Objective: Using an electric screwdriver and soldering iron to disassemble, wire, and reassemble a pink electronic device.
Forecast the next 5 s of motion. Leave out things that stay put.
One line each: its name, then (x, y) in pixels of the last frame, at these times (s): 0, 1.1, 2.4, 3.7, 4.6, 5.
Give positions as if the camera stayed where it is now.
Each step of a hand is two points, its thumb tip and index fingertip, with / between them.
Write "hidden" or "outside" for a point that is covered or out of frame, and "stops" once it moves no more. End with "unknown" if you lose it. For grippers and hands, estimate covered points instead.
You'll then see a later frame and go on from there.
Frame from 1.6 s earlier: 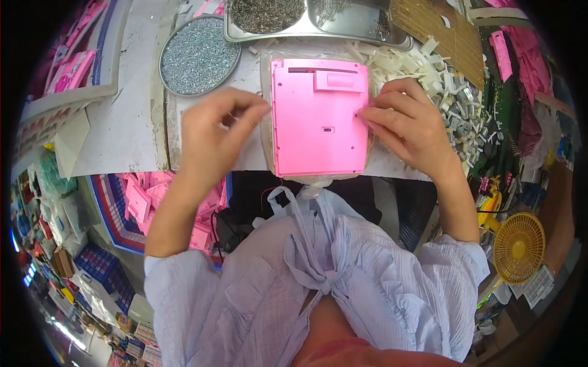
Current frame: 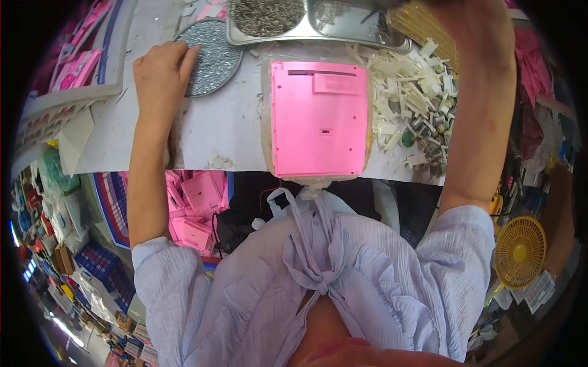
gray electric screwdriver: hidden (512, 229) (450, 221) (474, 115) outside (370, 17)
left hand: (197, 50)/(186, 54) (344, 172)/(341, 163) (320, 142)/(316, 135) (317, 138)/(312, 124) (212, 64)/(205, 63) (224, 84)/(212, 91)

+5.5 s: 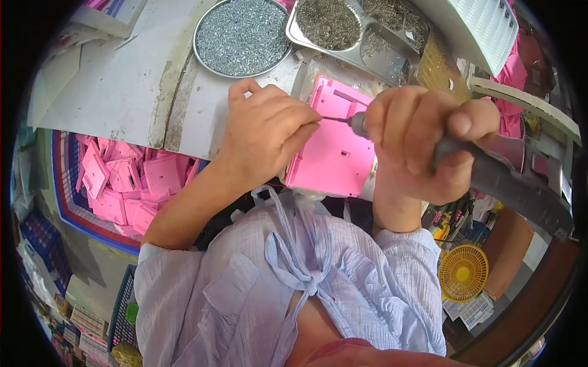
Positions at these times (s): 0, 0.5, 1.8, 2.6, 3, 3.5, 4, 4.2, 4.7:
closed pink plastic device: (334, 138) (334, 138) (334, 138) (334, 138) (334, 138) (334, 138) (337, 141) (329, 131) (94, 174)
gray electric screwdriver: (478, 167) (455, 181) (412, 260) (460, 251) (480, 192) (477, 223) (486, 236) (505, 227) (508, 174)
left hand: (308, 129)/(309, 122) (293, 107)/(291, 98) (293, 174)/(313, 162) (290, 163)/(316, 153) (329, 167)/(354, 151) (328, 166)/(354, 150) (354, 130)/(369, 109) (310, 121)/(315, 97) (107, 187)/(98, 199)
right hand: (446, 151)/(442, 106) (412, 182)/(419, 134) (377, 259)/(386, 219) (419, 245)/(430, 211) (442, 155)/(451, 145) (440, 211)/(449, 182) (470, 221)/(480, 192) (499, 213)/(512, 192) (487, 150)/(494, 135)

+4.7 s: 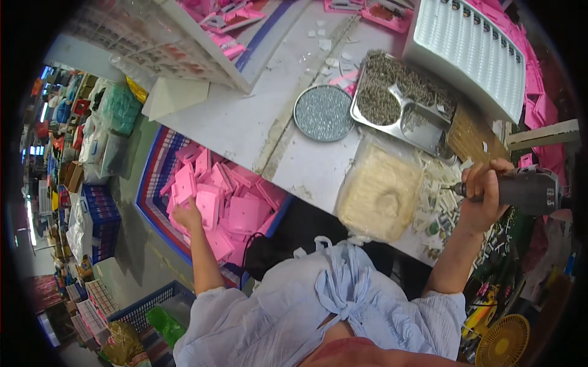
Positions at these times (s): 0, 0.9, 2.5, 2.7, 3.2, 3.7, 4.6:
gray electric screwdriver: (514, 190) (486, 85) stops
open pink housing with circuit board: hidden (330, 6) (383, 191) stops
left hand: (194, 198)/(181, 204) (295, 19)/(294, 9) (376, 217)/(397, 206) (363, 245)/(377, 239) (326, 238)/(321, 233) (338, 226)/(343, 218) (336, 230)/(339, 223)
right hand: (490, 174)/(494, 159) (458, 161)/(436, 151) (390, 248)/(419, 212) (381, 278)/(391, 228) (343, 231)/(350, 213) (368, 230)/(372, 216) outside

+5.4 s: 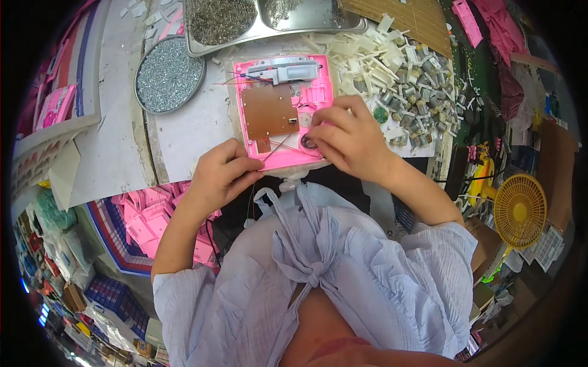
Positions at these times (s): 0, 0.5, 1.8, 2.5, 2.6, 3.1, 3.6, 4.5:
white plastic piece with stem: hidden hidden (351, 13) (351, 16) (357, 19) (387, 29) (391, 30) (429, 52)
left hand: (259, 177)/(258, 165) (257, 180)/(257, 169) (306, 14)/(303, 9) (291, 3)/outside (290, 3)/outside outside (281, 0)/outside (306, 19)/(305, 17)
right hand: (318, 142)/(317, 135) (350, 108)/(349, 93) (326, 10)/(321, 11) (338, 19)/outside (342, 21)/(339, 0) (369, 27)/(366, 13) (368, 27)/(366, 11) (403, 44)/(408, 38)

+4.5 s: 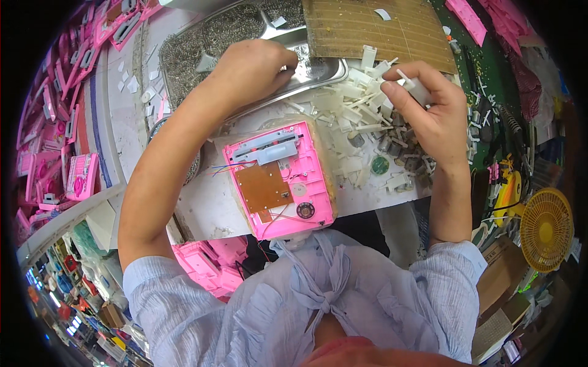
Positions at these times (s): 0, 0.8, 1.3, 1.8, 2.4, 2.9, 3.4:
white plastic piece with stem: (416, 90) (395, 93) (365, 82) (349, 72) (327, 209) (374, 207) (384, 192)
left hand: (286, 74)/(285, 70) (251, 71)/(251, 64) (247, 52)/(245, 41) (252, 74)/(253, 62) (283, 210)/(300, 200) (301, 172)/(301, 160) (306, 180)/(307, 173)
right hand: (383, 90)/(390, 78) (364, 98)/(371, 85) (336, 90)/(342, 78) (329, 81)/(321, 62) (336, 218)/(328, 198) (371, 223)/(364, 194) (382, 206)/(378, 178)

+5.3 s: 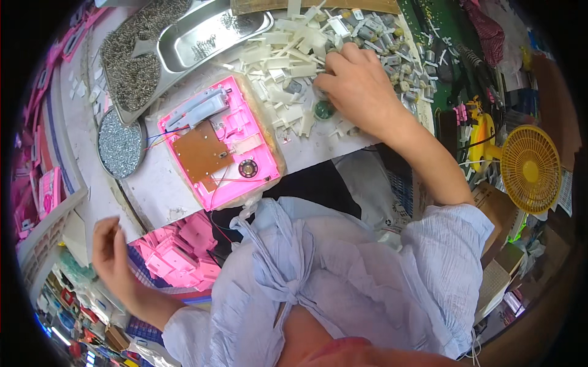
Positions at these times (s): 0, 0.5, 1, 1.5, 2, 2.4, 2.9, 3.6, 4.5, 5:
small gray part with stem: hidden (318, 129) (359, 118) (393, 111) (375, 112) (369, 109) (331, 108) (274, 152) (259, 175) (255, 174)
left hand: (116, 246)/(117, 237) (317, 139)/(306, 118) (360, 122)/(365, 109) (353, 64)/(343, 48) outside outside (236, 177)/(241, 170) (266, 175)/(252, 144) (251, 179)/(245, 171) (246, 179)/(236, 173)
right hand: (331, 91)/(319, 80) (329, 143)/(321, 111) (375, 114)/(364, 110) (404, 121)/(401, 114) (388, 129)/(390, 114) (373, 117)/(374, 94) (341, 115)/(326, 96) (279, 172)/(262, 138) (274, 176)/(254, 169) (270, 180)/(249, 175)

